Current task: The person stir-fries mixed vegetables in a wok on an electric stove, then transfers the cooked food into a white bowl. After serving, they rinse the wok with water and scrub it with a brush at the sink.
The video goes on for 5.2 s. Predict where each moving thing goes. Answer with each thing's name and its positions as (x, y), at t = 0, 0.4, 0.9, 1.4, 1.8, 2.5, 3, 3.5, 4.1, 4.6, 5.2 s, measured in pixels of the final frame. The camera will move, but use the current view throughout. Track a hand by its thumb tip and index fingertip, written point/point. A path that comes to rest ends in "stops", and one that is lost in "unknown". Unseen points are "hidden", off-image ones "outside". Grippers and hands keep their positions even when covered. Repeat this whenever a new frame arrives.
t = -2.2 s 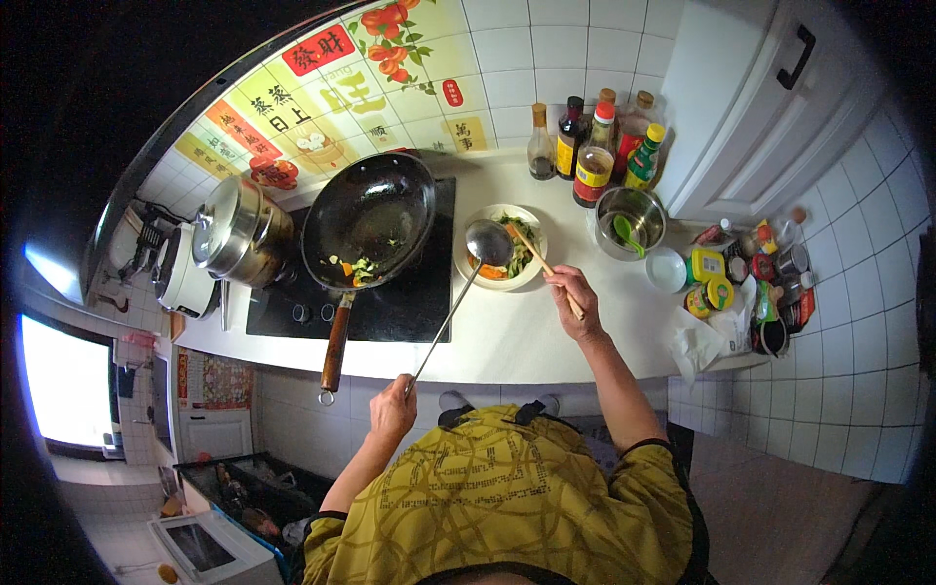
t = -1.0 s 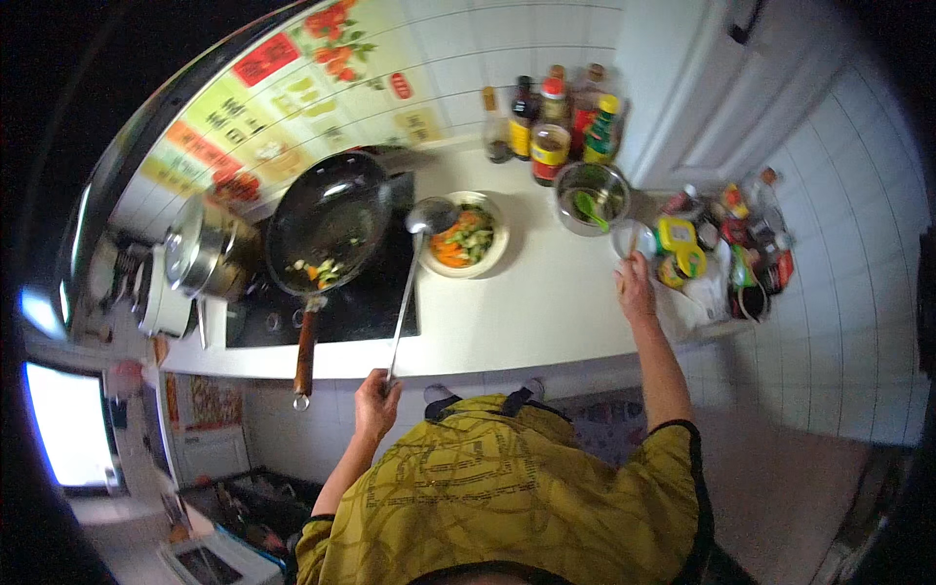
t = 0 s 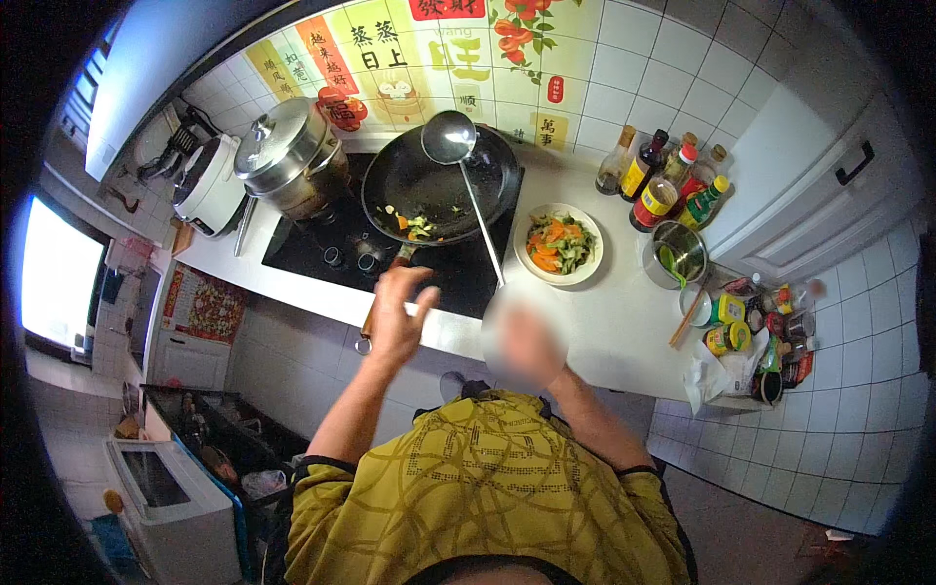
black wok with wooden handle: (439, 186) (438, 185) (440, 185) (442, 187) (442, 188) (444, 187) (443, 187) (449, 183) (487, 156) (509, 165) (514, 155)
long steel ladle: (475, 206) (468, 212) (461, 234) (472, 235) (525, 232) (525, 241) (524, 248) (521, 240) (571, 259) (580, 279) (592, 277)
left hand: (433, 294)/(428, 273) (407, 285)/(410, 286) (418, 297)/(414, 294) (427, 308)/(419, 305) (428, 309)/(422, 305) (432, 309)/(424, 307) (428, 308)/(424, 301) (435, 315)/(427, 308) (461, 298)/(450, 293) (475, 308)/(468, 299) (477, 298)/(467, 292)
right hand: (496, 339)/(498, 323) (515, 283)/(521, 269) (547, 288)/(528, 263) (581, 284)/(559, 260) (638, 266)/(611, 252) (619, 291)/(603, 267) (614, 304)/(605, 282) (589, 321)/(584, 294) (621, 341)/(620, 316) (625, 356)/(625, 333) (630, 355)/(630, 334)

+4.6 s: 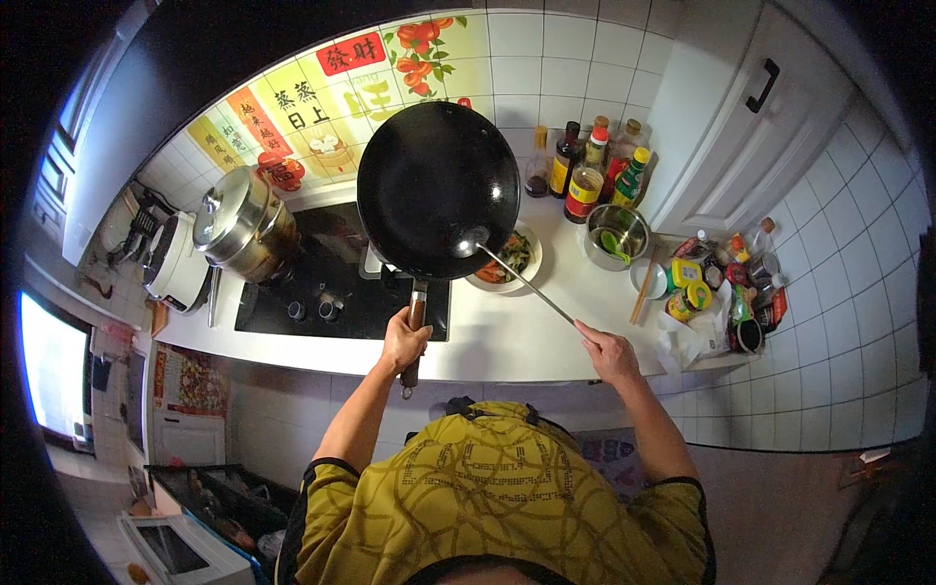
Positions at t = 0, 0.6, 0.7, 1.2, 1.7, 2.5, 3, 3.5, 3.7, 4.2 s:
black wok with wooden handle: (437, 190) (443, 180) (440, 177) (440, 175) (439, 175) (436, 167) (413, 175) (373, 218) stops
long steel ladle: (522, 279) (534, 275) (544, 279) (534, 269) (556, 284) (558, 280) (566, 289) (414, 264) (400, 274) (387, 253)
left hand: (431, 329)/(423, 322) (432, 320)/(421, 316) (429, 317)/(419, 313) (429, 317)/(417, 314) (425, 317)/(411, 315) (423, 314)/(412, 309) (435, 307)/(423, 304) (389, 319)/(382, 320) (378, 324)/(373, 325) (358, 318)/(351, 325)
right hand: (586, 343)/(579, 321) (591, 341)/(586, 321) (600, 342)/(594, 324) (583, 335)/(579, 313) (612, 353)/(607, 333) (604, 358)/(603, 336) (603, 387)/(603, 362) (451, 311)/(437, 302) (416, 301)/(409, 299) (415, 296)/(412, 292)

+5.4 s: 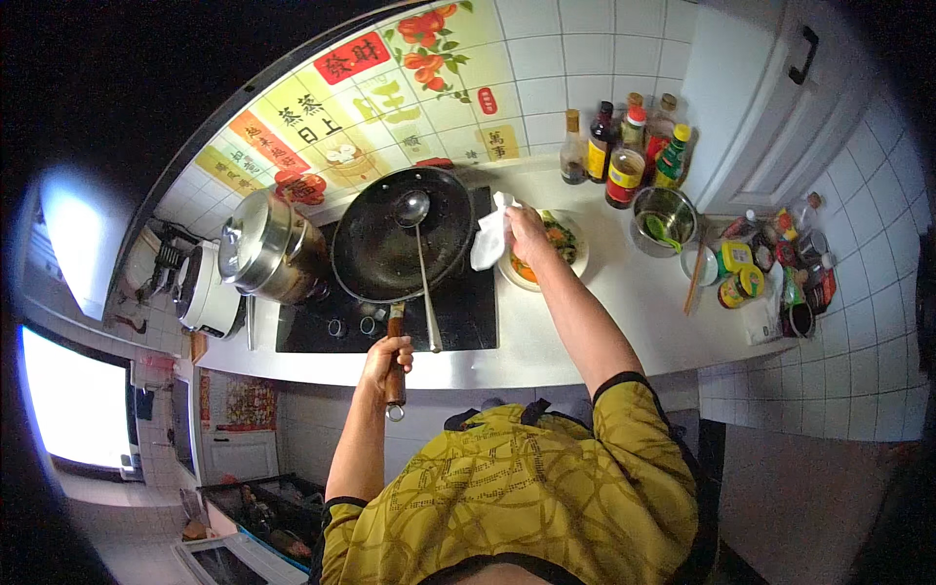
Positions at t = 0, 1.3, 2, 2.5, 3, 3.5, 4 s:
white bowl of stir-fried vegetables: (547, 249) (547, 249) (547, 249) (547, 249) (547, 249) (542, 251) (592, 269)
white paper towel: (491, 234) (457, 238) (639, 288) (653, 326) (726, 313) (716, 338) (716, 338)
right hand: (505, 210)/(499, 203) (455, 243)/(472, 248) (631, 293)/(647, 293) (661, 332)/(668, 325) (713, 332)/(739, 301) (559, 273)/(556, 277) (609, 298)/(606, 299)

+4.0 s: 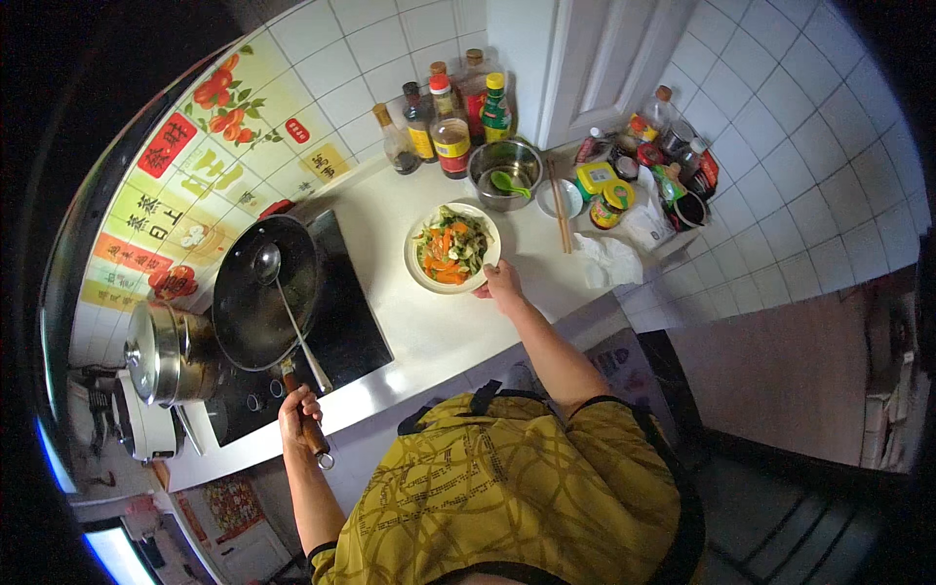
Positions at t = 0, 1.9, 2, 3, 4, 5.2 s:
black wok with wooden handle: (268, 292) (258, 318) (261, 325) (256, 520) (208, 565) (183, 570)
long steel ladle: (288, 312) (288, 312) (288, 312) (293, 512) (223, 557) (191, 566)
left hand: (300, 386)/(299, 394) (311, 412)/(309, 419) (315, 420)/(313, 425) (352, 562)/(354, 562) (249, 575)/(254, 577) (203, 578)/(207, 580)
right hand: (484, 265)/(482, 268) (546, 316)/(545, 307) (545, 316)/(543, 307) (394, 455)/(397, 454) (242, 513)/(250, 512) (166, 520)/(168, 517)

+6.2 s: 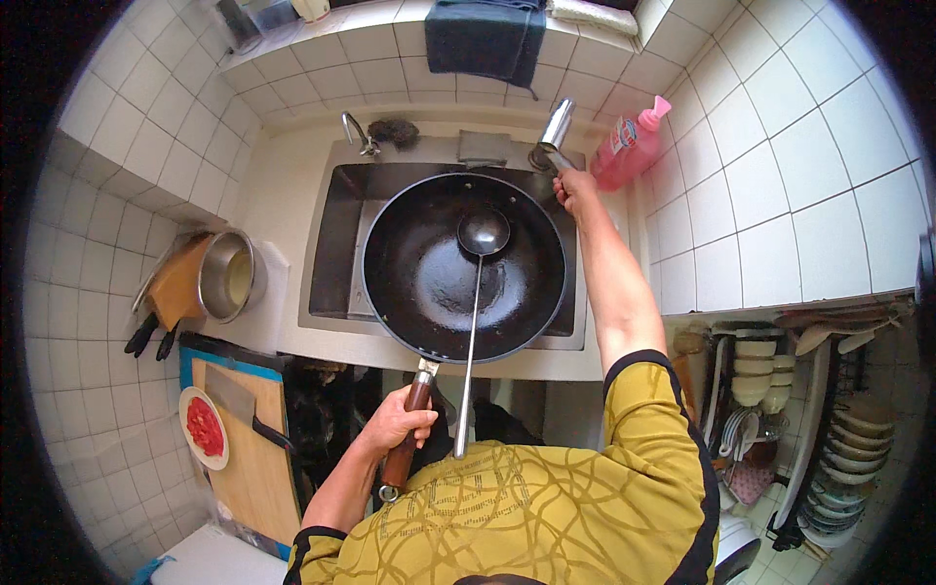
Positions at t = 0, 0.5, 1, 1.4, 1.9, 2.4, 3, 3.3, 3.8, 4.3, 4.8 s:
black wok with wooden handle: (464, 268) (467, 269) (475, 269) (481, 264) (449, 265) (447, 269) (409, 259) (394, 252) (407, 254) (398, 251) (394, 257)
long steel ladle: (474, 320) (477, 320) (482, 323) (489, 315) (458, 315) (463, 319) (438, 297) (418, 307) (507, 279) (551, 291) (527, 291)
left hand: (438, 415)/(426, 409) (439, 412)/(428, 405) (445, 409)/(432, 403) (452, 400)/(442, 393) (427, 400)/(416, 392) (428, 400)/(416, 392) (410, 384)/(400, 381) (417, 386)/(409, 384) (417, 374)/(408, 371) (423, 375)/(415, 373) (427, 373)/(418, 369)
right hand: (558, 173)/(556, 174) (557, 176)/(557, 177) (558, 173)/(557, 177) (566, 165)/(564, 186) (566, 173)/(563, 194) (564, 170)/(562, 189) (442, 346)/(457, 345) (473, 361)/(466, 365) (577, 362)/(574, 337) (573, 393)/(569, 373) (540, 330)/(543, 318)

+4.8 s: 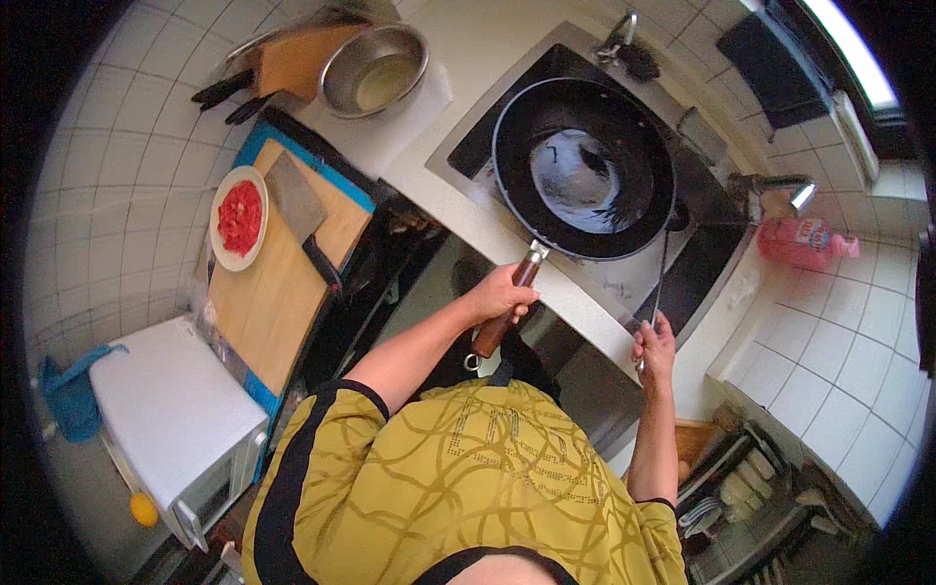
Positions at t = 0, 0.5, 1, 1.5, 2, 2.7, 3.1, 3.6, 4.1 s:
black wok with wooden handle: (582, 168) (581, 169) (580, 182) (576, 184) (581, 180) (588, 168) (603, 170) stops
long steel ladle: (660, 282) (653, 290) (647, 316) stops
bamboo wok brush: hidden hidden hidden hidden hidden (468, 314) (605, 422) (660, 263) (619, 219)
right hand: (644, 322)/(650, 312) (654, 319)/(665, 309) (429, 286)/(429, 262) (389, 236)/(386, 228) (388, 222)/(388, 213) (477, 380)/(490, 351) (562, 454)/(597, 433) (652, 257)/(643, 225) (610, 220)/(593, 197)

